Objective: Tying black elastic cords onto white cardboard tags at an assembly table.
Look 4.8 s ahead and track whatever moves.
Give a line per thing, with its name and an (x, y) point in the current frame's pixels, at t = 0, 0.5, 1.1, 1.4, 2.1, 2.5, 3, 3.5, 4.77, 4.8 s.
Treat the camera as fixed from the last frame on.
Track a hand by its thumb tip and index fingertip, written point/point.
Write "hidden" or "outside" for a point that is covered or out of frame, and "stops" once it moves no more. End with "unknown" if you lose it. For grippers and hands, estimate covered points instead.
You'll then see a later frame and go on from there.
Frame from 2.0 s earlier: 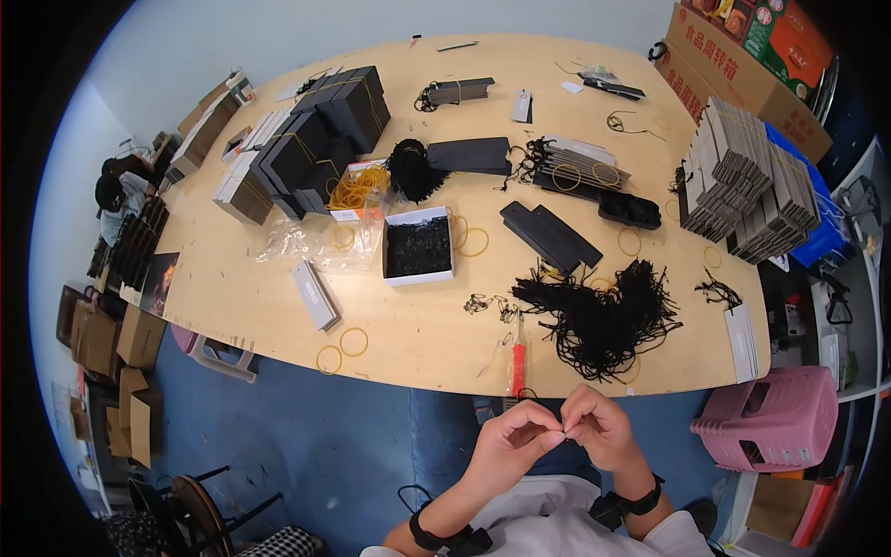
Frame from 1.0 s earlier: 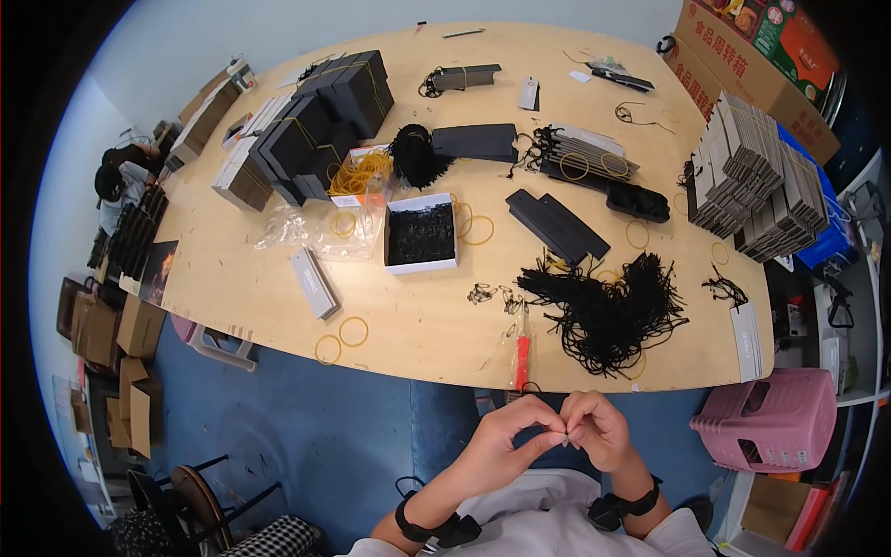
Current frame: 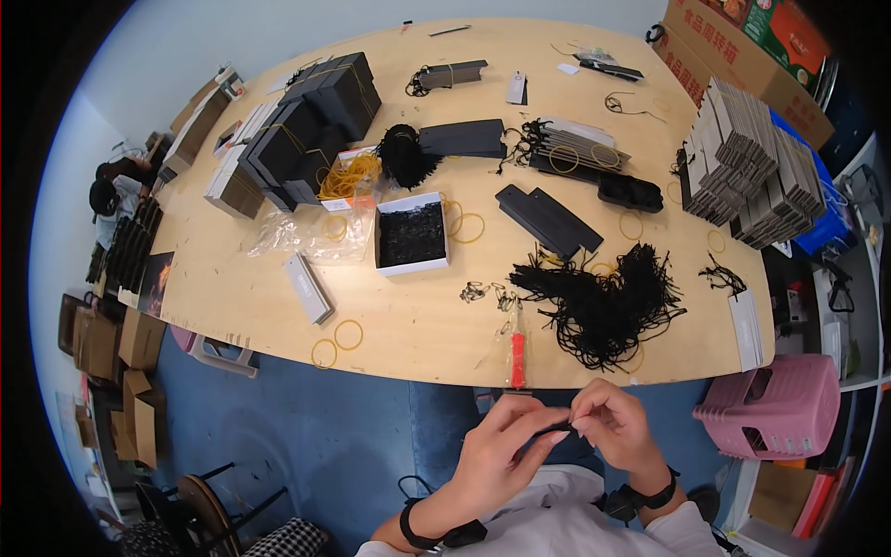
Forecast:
left hand: (561, 437)/(562, 419) (540, 422)/(542, 418) (553, 435)/(551, 431) (546, 431)/(548, 430) (544, 430)/(550, 425) (542, 433)/(546, 425) (536, 427)/(542, 418) (540, 418)/(540, 412) (540, 426)/(541, 426) (541, 426)/(541, 427)
right hand: (571, 425)/(576, 418) (564, 412)/(572, 409) (558, 419)/(562, 419) stops

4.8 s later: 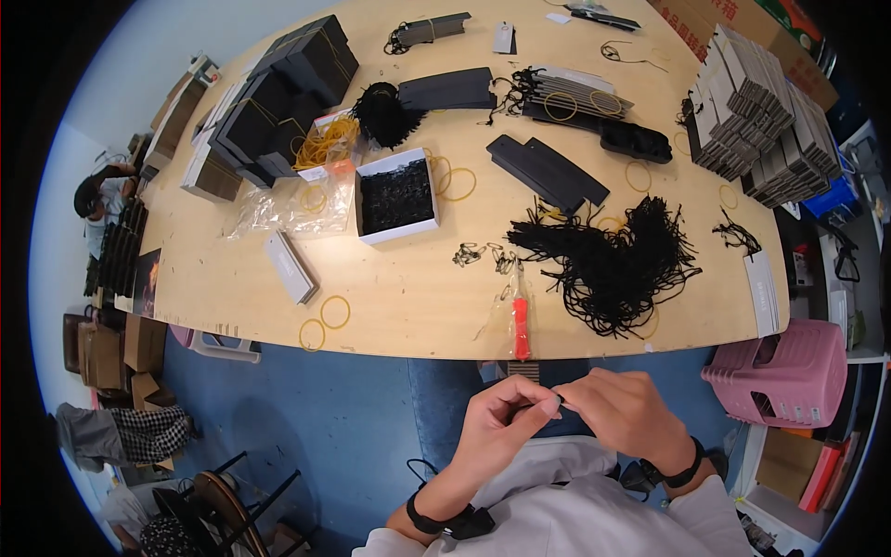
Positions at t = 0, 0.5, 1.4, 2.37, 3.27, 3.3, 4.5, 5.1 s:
black elastic cord: (555, 397) (560, 402) (568, 409) (573, 412) (556, 419) (554, 419) (546, 437) (547, 415)
left hand: (550, 402)/(551, 403) (555, 411)/(556, 408) (552, 418)/(557, 410) (559, 419)/(568, 407) (542, 417)/(536, 391) (541, 419)/(536, 392) (516, 448)/(522, 437) (487, 433)/(488, 415)
right hand: (576, 404)/(571, 393) (583, 408)/(580, 403) (582, 413)/(582, 400) (592, 405)/(588, 400) (573, 421)/(578, 414) (575, 421)/(579, 414) (580, 434)/(575, 426) (611, 400)/(610, 393)

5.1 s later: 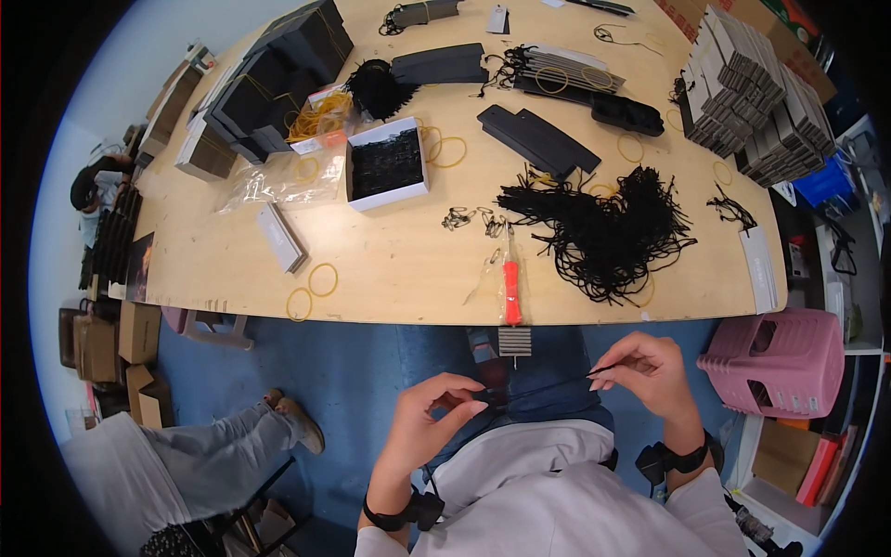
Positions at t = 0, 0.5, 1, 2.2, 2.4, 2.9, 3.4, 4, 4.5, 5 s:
black elastic cord: (540, 387) (550, 380) (542, 387) (545, 385) (558, 373) (550, 352) (547, 357) (594, 370) stops
left hand: (477, 407)/(479, 387) (471, 393)/(473, 376) (470, 393)/(475, 375) (483, 389)/(485, 375) (500, 379)/(500, 368) (499, 362)/(500, 357) (491, 366)/(500, 357) (573, 386)/(591, 362) (562, 385)/(585, 366) (567, 392)/(585, 370)
right hand: (607, 370)/(606, 363) (608, 372)/(610, 364) (603, 389)/(605, 381) (594, 376)/(594, 357) (616, 360)/(614, 354) (604, 342)/(601, 334) (593, 356)/(592, 348) (601, 375)/(605, 367) (604, 385)/(605, 371) (580, 381)/(580, 365)

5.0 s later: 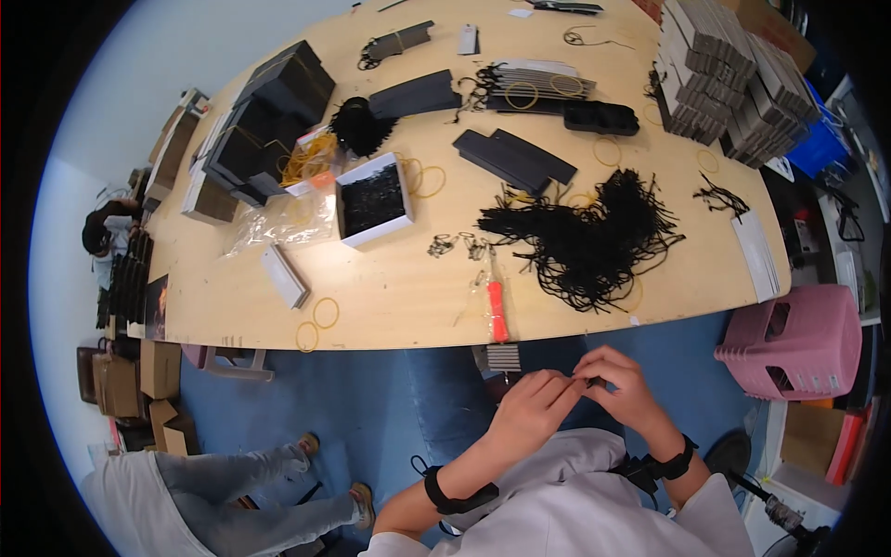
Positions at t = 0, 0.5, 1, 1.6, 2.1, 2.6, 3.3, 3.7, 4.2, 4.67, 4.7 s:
black elastic cord: (588, 382) (546, 372) (536, 376) (532, 371) (534, 375) (535, 381) (530, 410) (542, 431) (549, 439) (530, 411) (530, 408)
black and white cardboard tag: hidden hidden hidden (511, 363) (509, 381) (507, 389) (526, 419) (549, 435) (548, 442) (570, 445) (569, 442)
left hand: (565, 402)/(580, 379) (488, 389)/(496, 379) (495, 380)/(499, 374) (495, 372)/(492, 371) (497, 379)/(490, 377) (501, 382)/(499, 380) (504, 412)/(508, 409) (533, 444)/(537, 437) (534, 442)/(542, 431) (508, 411)/(510, 397) (507, 407)/(507, 393)
right hand: (579, 390)/(577, 374) (594, 365)/(588, 370) (573, 369)/(569, 376) (568, 365)/(563, 373) (567, 363)/(560, 372) (565, 369)/(558, 376) (551, 414)/(556, 411) (540, 429)/(534, 408) (532, 441)/(502, 407) (550, 453)/(522, 409) (547, 451)/(525, 408)

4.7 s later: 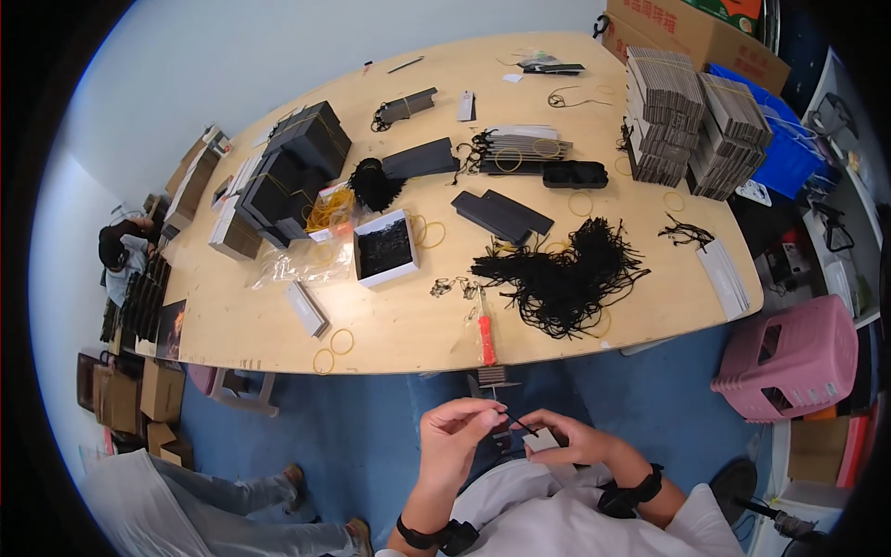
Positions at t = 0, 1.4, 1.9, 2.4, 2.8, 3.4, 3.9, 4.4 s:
black elastic cord: (517, 422) (495, 369) (496, 401) (483, 399) (491, 395) (516, 429) (493, 437) (503, 442)
black and white cardboard tag: (554, 455) (595, 394) (566, 420) (515, 427) (522, 427) (543, 440) (528, 443) (540, 447)
left hand: (494, 416)/(495, 405) (440, 359)/(439, 347) (474, 405)/(467, 393) (501, 444)/(480, 395) (506, 419)/(487, 396) (430, 426)/(419, 422) (493, 439)/(497, 439) (502, 441)/(507, 444)
right hand: (534, 463)/(514, 426) (597, 412)/(614, 381) (575, 438)/(584, 415) (523, 444)/(517, 437) (539, 419)/(513, 445) (533, 454)/(525, 453) (551, 454)/(540, 436) (564, 454)/(551, 436)

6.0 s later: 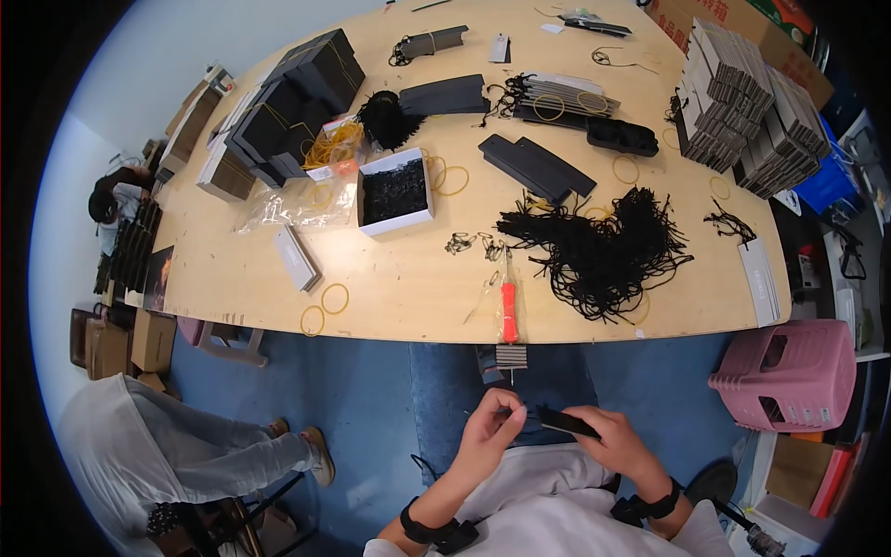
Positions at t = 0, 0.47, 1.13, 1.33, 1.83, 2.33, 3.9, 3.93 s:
left hand: (523, 413)/(519, 407) (528, 425)/(527, 420) (527, 422)/(525, 423) (520, 424)/(512, 425) (522, 414)/(520, 411) (526, 423)/(528, 419) (522, 419)/(517, 413) (521, 419)/(516, 413)

